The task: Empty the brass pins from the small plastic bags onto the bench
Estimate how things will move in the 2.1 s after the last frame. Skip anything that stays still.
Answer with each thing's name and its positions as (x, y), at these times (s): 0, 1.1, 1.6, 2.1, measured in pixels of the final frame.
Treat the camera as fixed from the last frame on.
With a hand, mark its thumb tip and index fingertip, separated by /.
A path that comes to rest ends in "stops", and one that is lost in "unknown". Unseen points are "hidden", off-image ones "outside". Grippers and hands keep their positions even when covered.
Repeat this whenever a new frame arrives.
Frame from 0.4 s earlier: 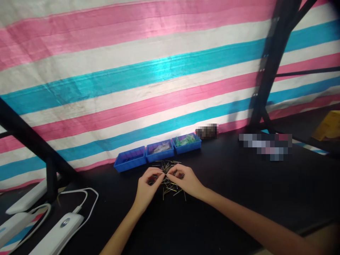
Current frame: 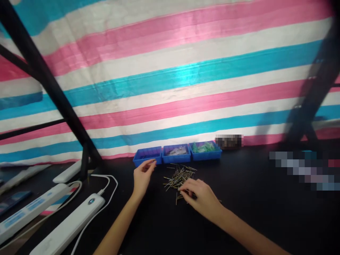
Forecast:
pile of brass pins: (180, 178) (180, 178) (186, 180) (192, 182)
left hand: (157, 163)/(155, 160) (156, 166)/(155, 156) (184, 197)/(183, 193) (179, 189)/(181, 189)
right hand: (184, 192)/(179, 193) (184, 223)/(175, 191) (185, 194)/(182, 187) (190, 177)/(188, 173)

